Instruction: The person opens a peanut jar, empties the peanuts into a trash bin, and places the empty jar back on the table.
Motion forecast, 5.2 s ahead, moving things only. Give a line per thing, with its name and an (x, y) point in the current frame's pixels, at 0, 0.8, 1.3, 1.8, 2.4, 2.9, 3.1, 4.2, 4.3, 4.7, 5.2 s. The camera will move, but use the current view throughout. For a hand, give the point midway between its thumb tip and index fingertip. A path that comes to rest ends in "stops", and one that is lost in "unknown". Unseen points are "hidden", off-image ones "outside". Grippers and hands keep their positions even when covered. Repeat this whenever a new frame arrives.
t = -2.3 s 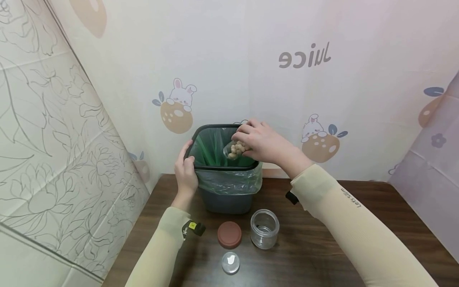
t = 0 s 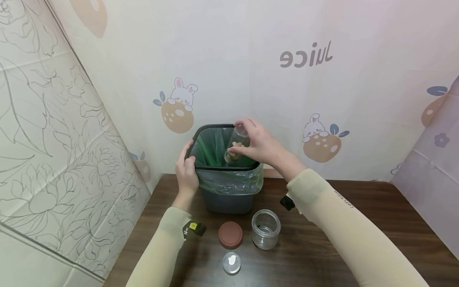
tall clear jar: (237, 144) (236, 144) (240, 144) (237, 143) (247, 135) (273, 140) (281, 149) (311, 198) (312, 201) (301, 219) (287, 247)
right hand: (239, 139) (238, 138) (240, 137) (242, 135) (260, 135) (286, 141) (294, 151) (319, 201) (320, 205) (309, 224) (290, 251)

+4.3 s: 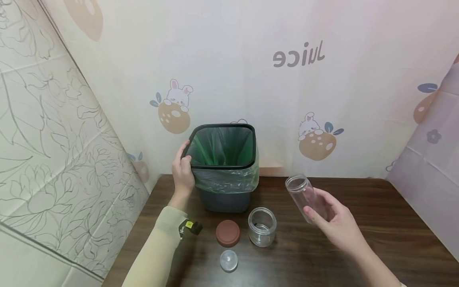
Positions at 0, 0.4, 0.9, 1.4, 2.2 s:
tall clear jar: (306, 199) (295, 216) (283, 244) (268, 255) (260, 256)
right hand: (314, 202) (303, 221) (285, 247) (272, 258) (265, 261)

